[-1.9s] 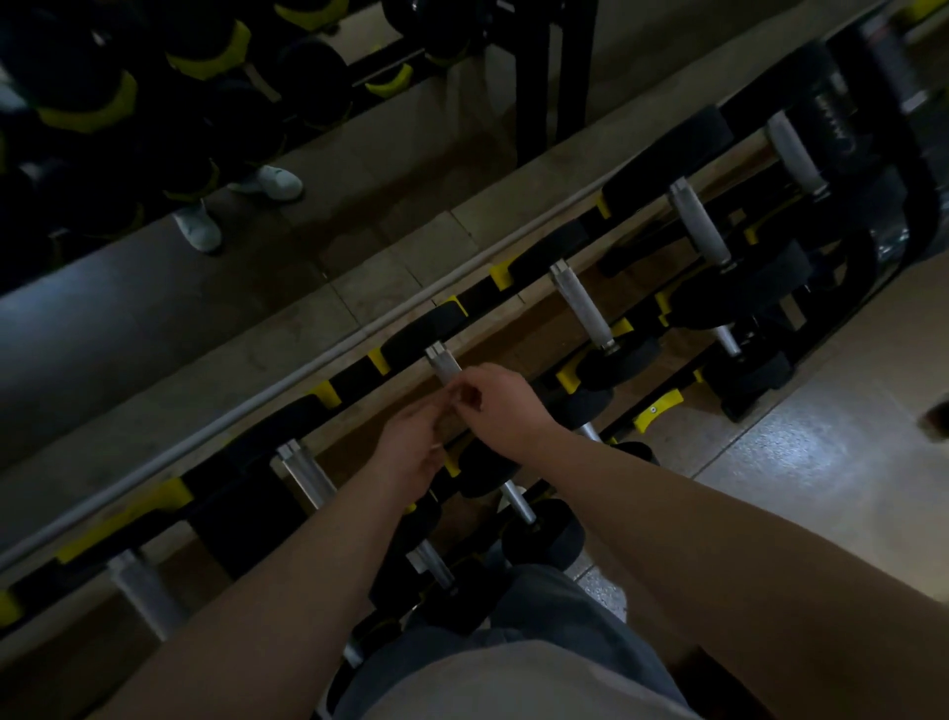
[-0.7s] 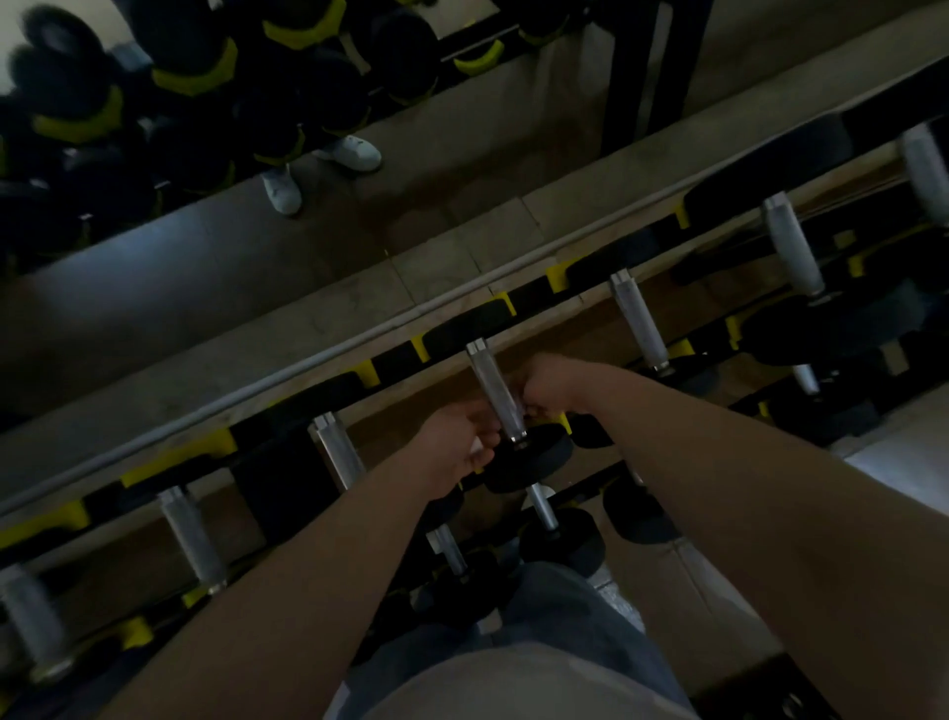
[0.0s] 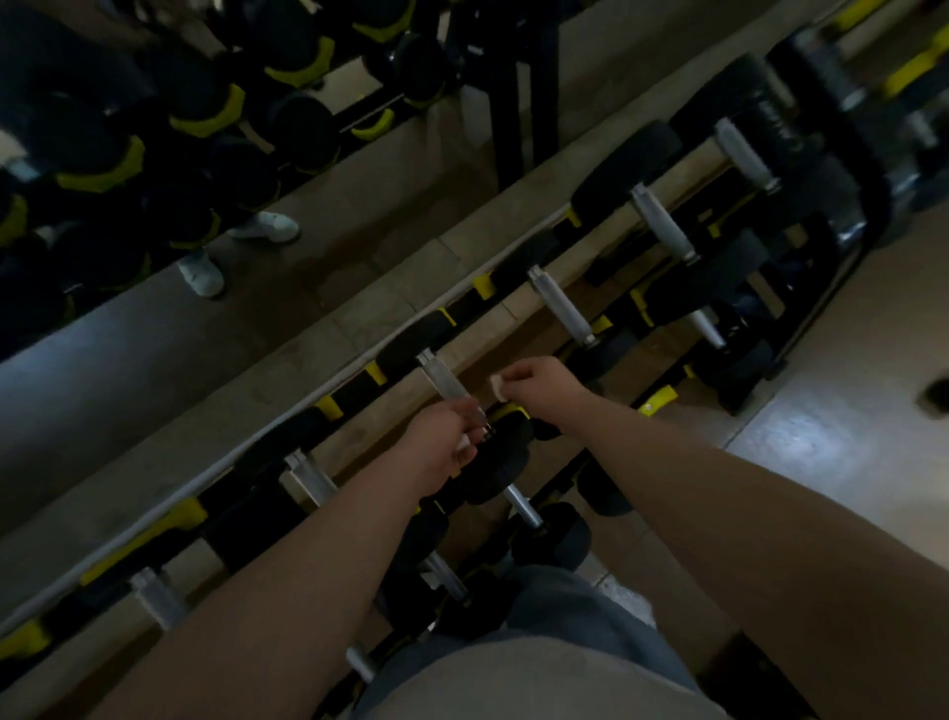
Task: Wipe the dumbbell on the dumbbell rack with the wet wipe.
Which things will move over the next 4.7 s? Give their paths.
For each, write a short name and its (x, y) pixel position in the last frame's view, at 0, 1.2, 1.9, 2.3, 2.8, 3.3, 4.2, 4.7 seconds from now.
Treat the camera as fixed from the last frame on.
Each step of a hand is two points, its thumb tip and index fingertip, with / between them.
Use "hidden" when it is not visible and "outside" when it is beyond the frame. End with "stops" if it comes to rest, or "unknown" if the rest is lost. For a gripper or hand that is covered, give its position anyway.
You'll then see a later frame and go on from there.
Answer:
small white wet wipe: (497, 386) (570, 309) (547, 270) (578, 323) (584, 318) (580, 308) (557, 281) (573, 295)
small white wipe packet: (463, 442) hidden (561, 347) (550, 343) (555, 343) stops
left hand: (476, 417)/(481, 403) (562, 329)/(566, 310) (562, 324)/(568, 314) (550, 334)/(563, 306) (560, 328)/(566, 307) stops
right hand: (499, 383)/(495, 382) (573, 300)/(570, 304) (556, 267)/(549, 266) (588, 329)/(589, 334) (590, 322)/(597, 329) (589, 307)/(595, 319) (571, 276)/(559, 282) (579, 295)/(585, 302)

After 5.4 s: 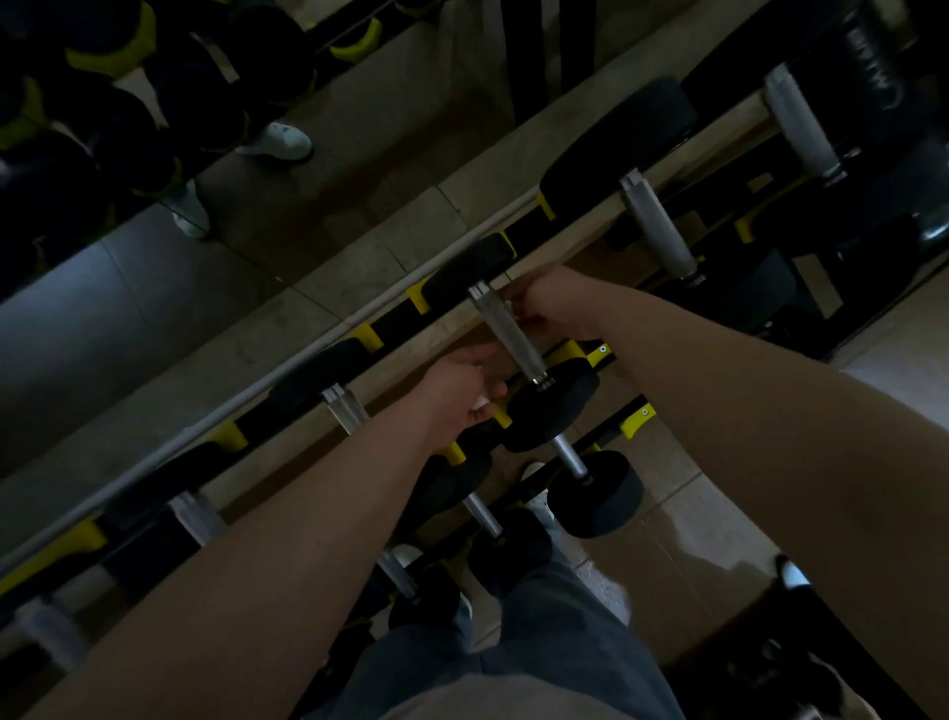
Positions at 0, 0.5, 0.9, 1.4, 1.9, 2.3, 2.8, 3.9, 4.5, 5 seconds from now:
small white wet wipe: hidden hidden hidden (509, 317) (473, 313) (516, 362) (531, 356) hidden (480, 318) hidden
left hand: (491, 383)/(506, 348) (486, 382)/(504, 347) (484, 393)/(503, 357) (478, 322)/(486, 322) (471, 307)/(470, 304) (519, 359)/(516, 368) (535, 349)/(530, 361) (508, 362)/(517, 367) (481, 319)/(488, 325) (514, 376)/(519, 386)
right hand: (520, 317)/(503, 316) (527, 326)/(506, 330) (547, 349)/(558, 363) (507, 315)/(515, 310) (536, 323)/(519, 309) (543, 339)/(524, 326) (550, 339)/(528, 327) (550, 344)/(529, 342) (550, 344)/(527, 337) (556, 340)/(529, 334)

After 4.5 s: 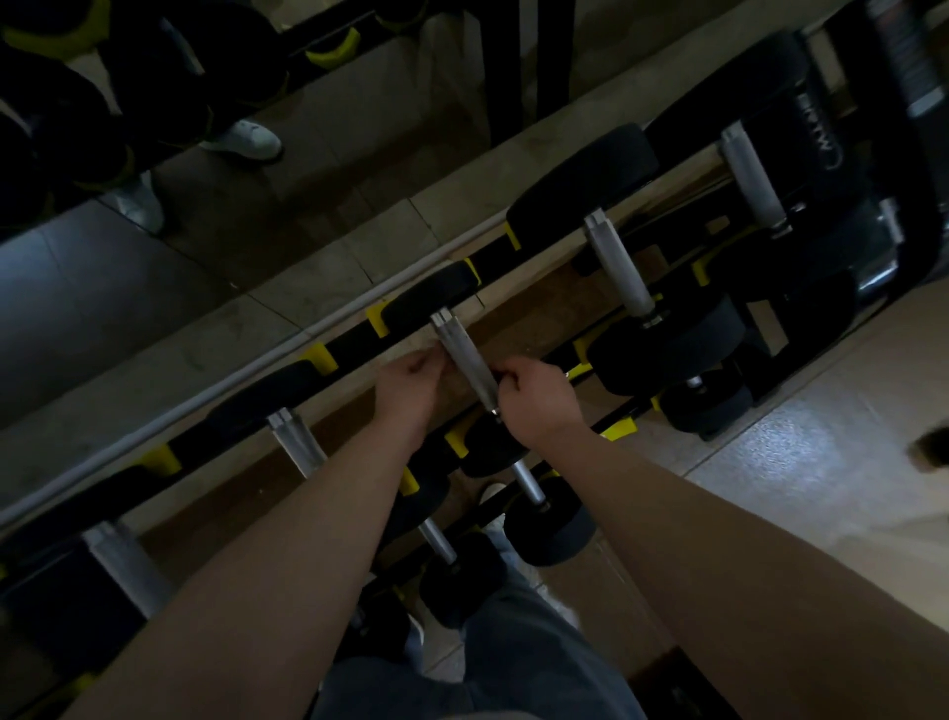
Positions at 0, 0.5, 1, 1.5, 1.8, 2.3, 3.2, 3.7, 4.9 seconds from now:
small white wet wipe: (440, 346) hidden hidden hidden hidden hidden (489, 392) (451, 351) (594, 484)
left hand: (441, 347)/(449, 353) (473, 406)/(477, 416) (473, 401)/(479, 410) (452, 373)/(468, 365) (478, 400)/(493, 401) (477, 405)/(482, 410) (487, 385)/(490, 400) (452, 345)/(458, 357) (554, 461)/(549, 442)
right hand: (509, 376)/(487, 368) (515, 373)/(489, 364) (519, 370)/(494, 364) (521, 378)/(490, 368) (522, 375)/(495, 362) (523, 376)/(496, 360) (520, 377)/(498, 362) (521, 380)/(496, 368) (602, 485)/(601, 471)

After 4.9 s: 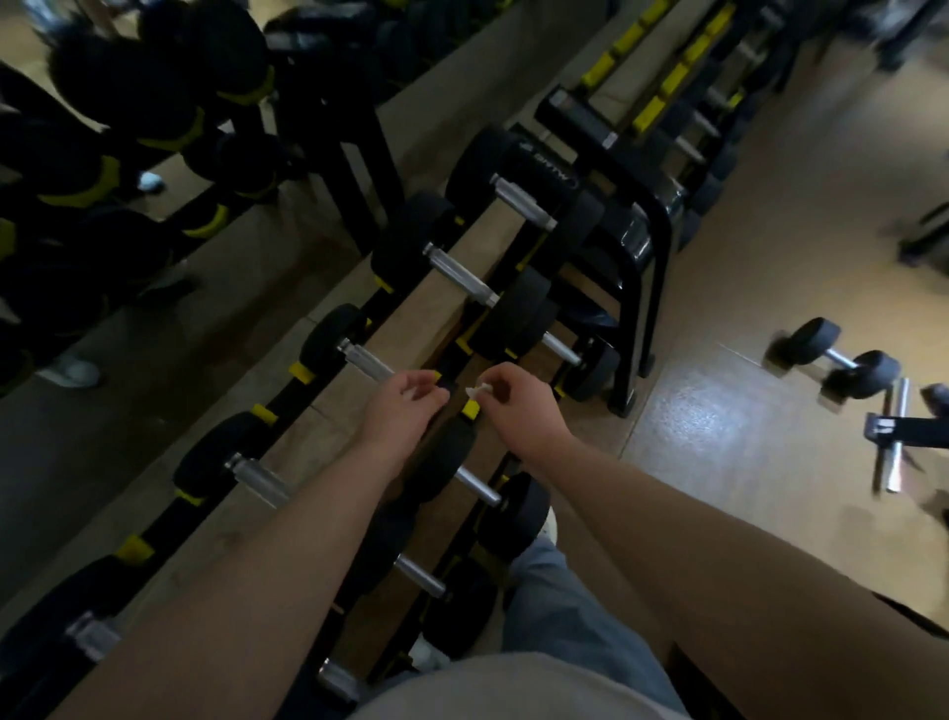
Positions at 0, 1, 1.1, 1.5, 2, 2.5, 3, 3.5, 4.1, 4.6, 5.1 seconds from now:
small white wet wipe: (477, 390) (491, 280) (494, 270) (490, 243) (461, 236) (477, 267) (453, 247) (454, 250) (450, 253) (451, 251) (458, 249)
left hand: (445, 384)/(439, 377) (464, 303)/(476, 301) (477, 312)/(472, 298) (471, 292)/(469, 272) (469, 277)/(460, 275) (468, 279)/(469, 272) (468, 280)/(465, 277) (467, 284)/(469, 274) (465, 289)/(468, 283) stops
right hand: (481, 387)/(479, 381) (496, 267)/(484, 265) (500, 261)/(488, 259) (492, 237)/(482, 227) (464, 232)/(450, 232) (478, 266)/(476, 277) (454, 245)/(451, 251) (453, 241)/(447, 249) (456, 259)/(456, 267) (453, 255)/(439, 258) (457, 250)/(454, 247)

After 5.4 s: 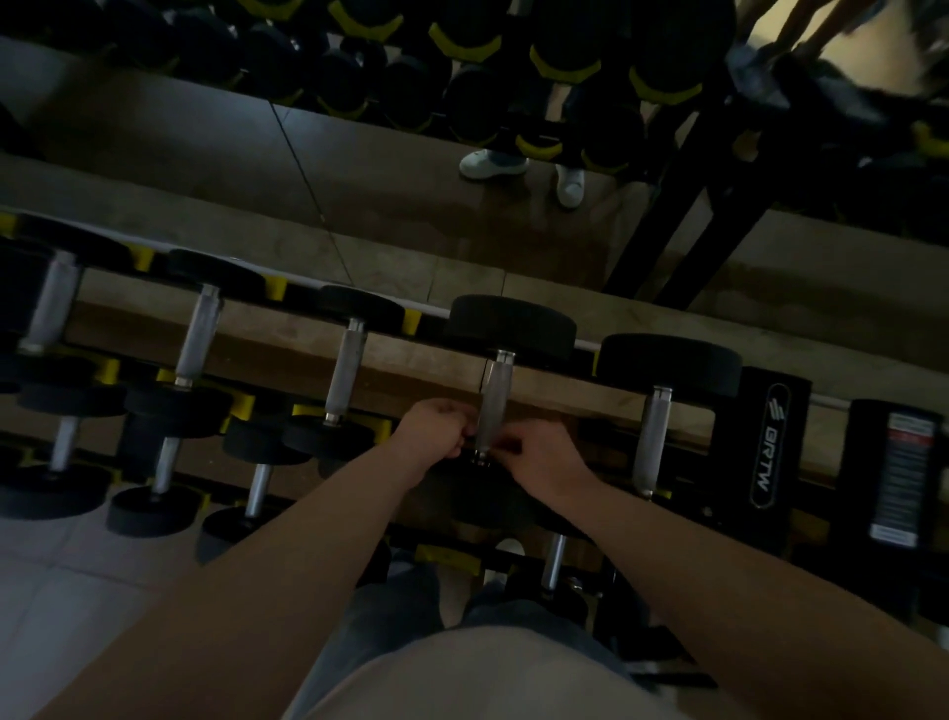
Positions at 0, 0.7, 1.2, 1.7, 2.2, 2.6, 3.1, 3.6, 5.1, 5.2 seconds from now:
small white wet wipe: (507, 391) (490, 400) (478, 407) (483, 365) (478, 419) (492, 429) (489, 400) (486, 382) (485, 363) (488, 359)
left hand: (458, 415)/(474, 412) (428, 426)/(453, 414) (471, 405)/(474, 405) (482, 357)/(478, 352) (479, 415)/(473, 426) (492, 430)/(490, 430) (493, 392)/(493, 393) (486, 375)/(493, 377) (483, 375)/(490, 377) (486, 364)/(495, 368)
right hand: (493, 444)/(488, 440) (488, 382)/(494, 395) (473, 403)/(476, 407) (509, 409)/(503, 403) (518, 430)/(509, 429) (526, 427)/(520, 429) (527, 419)/(522, 422) (523, 418)/(520, 423) (535, 434)/(521, 436) (537, 435)/(522, 435)

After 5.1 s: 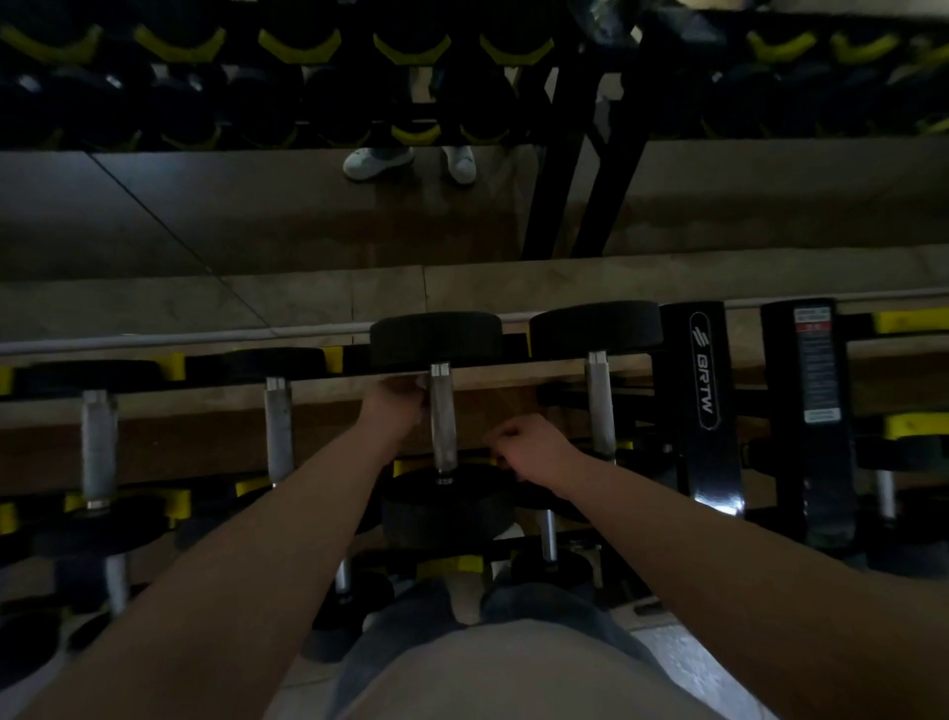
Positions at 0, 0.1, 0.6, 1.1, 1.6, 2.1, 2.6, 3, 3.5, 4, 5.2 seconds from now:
small white wet wipe: (421, 382) (423, 377) (423, 392) (425, 396) (423, 446) hidden hidden hidden (428, 445) (426, 414) hidden
left hand: (423, 393)/(431, 394) (422, 382)/(433, 383) (422, 403)/(440, 395) (426, 406)/(441, 403) (428, 445)/(439, 444) (416, 447)/(435, 444) (428, 449)/(438, 457) (431, 441)/(434, 453) (428, 448)/(429, 458) (430, 417)/(435, 421) (427, 442)/(435, 436)
right hand: (491, 436)/(479, 441) (493, 436)/(479, 440) (495, 433)/(482, 436) (499, 438)/(493, 447) (491, 440)/(485, 448) (492, 440)/(488, 455) (491, 441)/(486, 453) (489, 443)/(487, 454) (494, 443)/(487, 449) (421, 418)/(428, 422) (464, 464)/(456, 458)

